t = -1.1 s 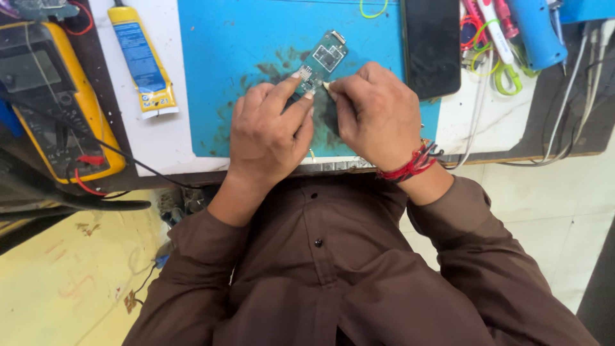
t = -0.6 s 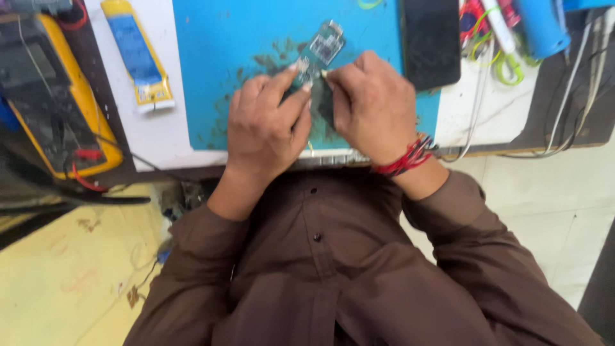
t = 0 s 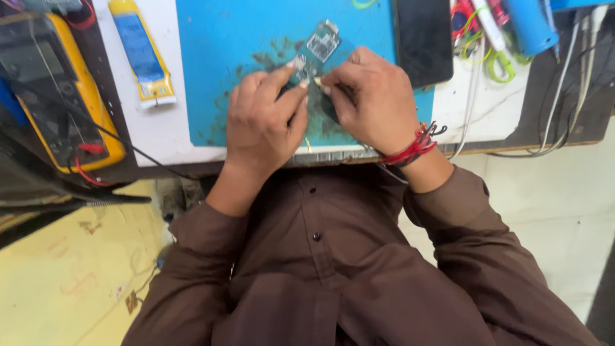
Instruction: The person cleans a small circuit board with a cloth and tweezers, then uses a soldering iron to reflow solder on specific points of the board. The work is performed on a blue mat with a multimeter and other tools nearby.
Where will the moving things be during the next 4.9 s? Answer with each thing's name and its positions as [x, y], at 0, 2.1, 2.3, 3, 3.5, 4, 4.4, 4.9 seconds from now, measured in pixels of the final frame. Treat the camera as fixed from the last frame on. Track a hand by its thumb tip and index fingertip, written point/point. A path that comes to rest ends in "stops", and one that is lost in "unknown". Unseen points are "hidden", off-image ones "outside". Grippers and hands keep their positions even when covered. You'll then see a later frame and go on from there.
metal tweezers: hidden [359, 89] [369, 91] [346, 73] [317, 124] [292, 133] [209, 106] [234, 60]
black corded soldering iron: hidden hidden hidden [340, 98] [322, 106] [347, 102] [400, 116] [428, 147]
right hand: [329, 87]/[330, 81] [340, 95]/[351, 69] [352, 93]/[354, 68] [318, 105]/[321, 97] [312, 159]/[318, 147] [335, 140]/[335, 137] [463, 152]/[404, 100] [407, 123]/[403, 120]

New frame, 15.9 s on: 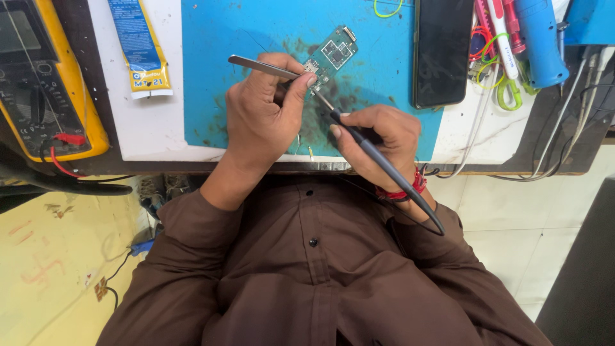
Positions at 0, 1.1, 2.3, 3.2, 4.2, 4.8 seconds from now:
small green circuit board: [328, 60] [328, 60] [310, 74] [298, 85] stops
metal tweezers: [274, 70] [273, 71] [228, 103] [237, 80] [262, 80] [261, 80]
black corded soldering iron: [372, 152] [379, 147] [334, 115] [359, 116] [372, 141] [372, 139]
left hand: [311, 73]/[299, 71] [310, 75]/[299, 72] [274, 95]/[259, 80] [284, 76]/[268, 68] [299, 74]/[288, 75] [298, 74]/[288, 76]
right hand: [339, 128]/[346, 118] [345, 120]/[353, 111] [323, 93]/[315, 70] [340, 82]/[347, 57] [337, 113]/[345, 106] [337, 112]/[345, 104]

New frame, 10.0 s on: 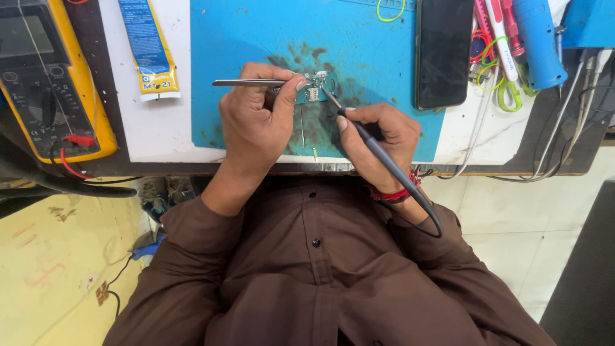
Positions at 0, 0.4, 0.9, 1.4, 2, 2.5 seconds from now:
small green circuit board: [302, 88] [302, 88] [303, 86] [314, 62] stops
metal tweezers: [263, 83] [264, 83] [242, 83] [240, 82] [273, 86] [274, 84]
black corded soldering iron: [377, 150] [376, 150] [350, 122] [365, 118] [377, 152] [400, 153]
left hand: [301, 78]/[289, 77] [300, 77]/[289, 75] [285, 75]/[269, 65] [282, 75]/[266, 66] [310, 85]/[299, 83] [312, 83]/[299, 82]
right hand: [344, 118]/[351, 114] [343, 121]/[350, 115] [329, 108]/[334, 72] [342, 81]/[368, 52] [344, 122]/[354, 116] [371, 110]/[375, 97]

